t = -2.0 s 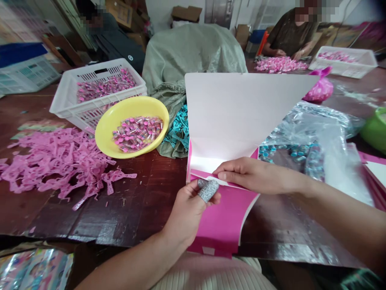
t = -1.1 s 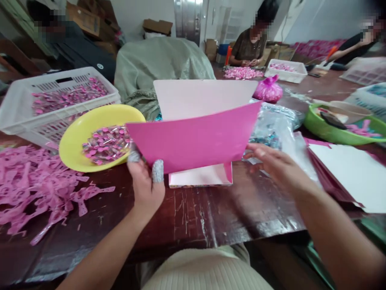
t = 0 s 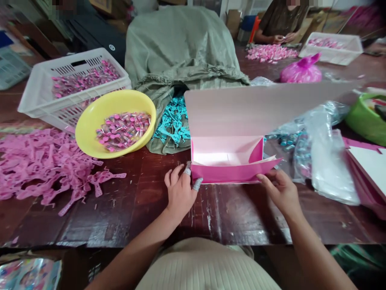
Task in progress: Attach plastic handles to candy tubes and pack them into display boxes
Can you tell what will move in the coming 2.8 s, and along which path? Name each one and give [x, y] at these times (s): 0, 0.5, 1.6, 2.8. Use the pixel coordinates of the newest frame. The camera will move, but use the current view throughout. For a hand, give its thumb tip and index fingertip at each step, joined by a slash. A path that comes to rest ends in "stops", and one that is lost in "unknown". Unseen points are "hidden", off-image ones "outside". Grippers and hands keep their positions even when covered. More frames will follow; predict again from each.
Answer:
pink cardboard insert: [230, 172] [228, 167] [227, 168] [250, 167]
display box with white lid: [229, 133] [236, 131] [238, 127] [243, 151]
left hand: [198, 180]/[192, 168] [220, 162]/[213, 145] [204, 146]/[208, 141] unknown
right hand: [259, 177]/[262, 177] [245, 153]/[244, 151] [234, 154]/[239, 153] [204, 163]/[204, 161]

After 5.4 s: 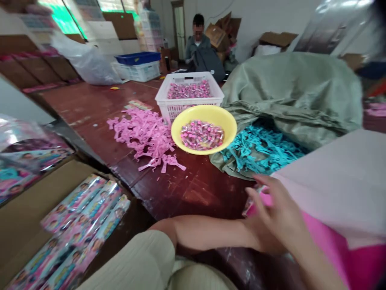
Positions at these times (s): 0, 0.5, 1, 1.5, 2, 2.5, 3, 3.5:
pink plastic handle: hidden hidden [162, 169] [179, 170] [179, 172] [169, 163] [191, 174] [234, 193]
candy tube with pink cap: hidden hidden hidden [185, 166] [183, 168] [171, 154] [197, 164] [244, 189]
candy tube with pink cap: hidden hidden hidden hidden hidden hidden [202, 173] [248, 198]
right hand: [243, 189]/[245, 173] [192, 141]/[188, 135] [194, 144]/[197, 143] [185, 172]/[181, 166] [182, 172]/[177, 170] [191, 145]/[191, 143] [204, 177]/[197, 170] [244, 202]/[239, 189]

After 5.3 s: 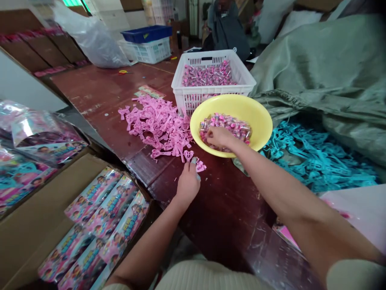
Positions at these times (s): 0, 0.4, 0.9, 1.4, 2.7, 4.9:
pink plastic handle: [199, 166] [217, 180] [222, 192] [215, 184] [239, 195] hidden
candy tube with pink cap: hidden [228, 173] [229, 187] [221, 179] [257, 192] hidden
left hand: [193, 177]/[197, 165] [214, 185]/[217, 179] [222, 194]/[224, 201] [206, 189]/[214, 187] [249, 208]/[245, 207] unknown
right hand: [205, 137]/[207, 137] [229, 179]/[223, 172] [236, 193]/[223, 187] [222, 171]/[220, 169] [269, 208]/[263, 210] [205, 140]/[208, 140]

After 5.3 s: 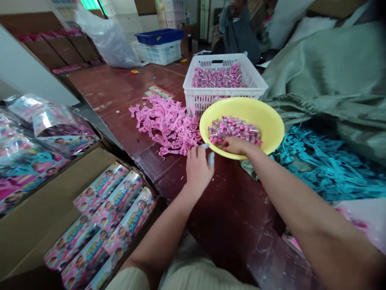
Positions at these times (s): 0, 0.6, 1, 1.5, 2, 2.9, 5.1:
pink cardboard insert: [296, 244] [296, 244] [296, 244] [296, 244] [296, 244] [296, 244] [349, 258]
display box with white lid: [356, 230] [356, 230] [356, 230] [356, 230] [356, 230] [356, 230] outside
pink plastic handle: [207, 167] [230, 186] [263, 208] [273, 217] [294, 226] [305, 237] hidden
candy tube with pink cap: hidden [257, 171] [284, 211] [291, 221] [308, 214] [332, 238] hidden
candy tube with pink cap: hidden hidden hidden hidden [316, 239] [338, 260] hidden
right hand: [223, 148]/[223, 148] [259, 175]/[251, 166] [283, 217]/[272, 208] [301, 225]/[298, 234] [312, 248]/[310, 230] [347, 269]/[333, 254] [385, 246]/[368, 239]

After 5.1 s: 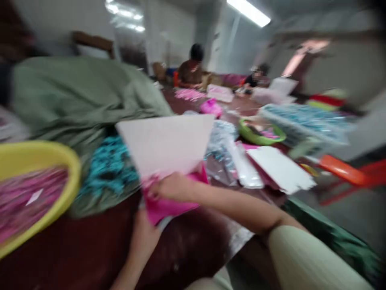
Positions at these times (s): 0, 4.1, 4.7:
pink cardboard insert: [175, 205] outside outside
display box with white lid: [170, 161] [125, 215] [125, 215]
right hand: [154, 200]/[154, 200] outside outside

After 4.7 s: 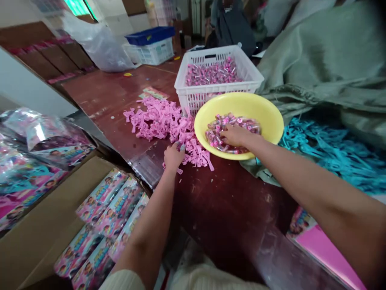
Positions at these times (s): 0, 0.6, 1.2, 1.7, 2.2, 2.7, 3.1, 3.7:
bunch of pink plastic handles: [192, 153] [208, 162] stops
pink plastic handle: hidden hidden [242, 212] [236, 201] [213, 185] [253, 204] [273, 227] outside
candy tube with pink cap: hidden [235, 199] [260, 209] [246, 201] [219, 175] [265, 195] [288, 222] outside
candy tube with pink cap: hidden hidden hidden hidden hidden [281, 216] [301, 247] outside
left hand: [183, 146]/[178, 142] [196, 185]/[181, 172] [241, 221]/[248, 214] [230, 206]/[241, 200] [227, 194]/[222, 190] [260, 217]/[261, 211] [287, 248]/[282, 241] outside/[320, 261]
right hand: [223, 140]/[221, 137] [240, 201]/[236, 194] [260, 217]/[255, 204] [250, 201]/[246, 196] [227, 144]/[223, 140] [275, 220]/[268, 209] [319, 273]/[307, 242] outside

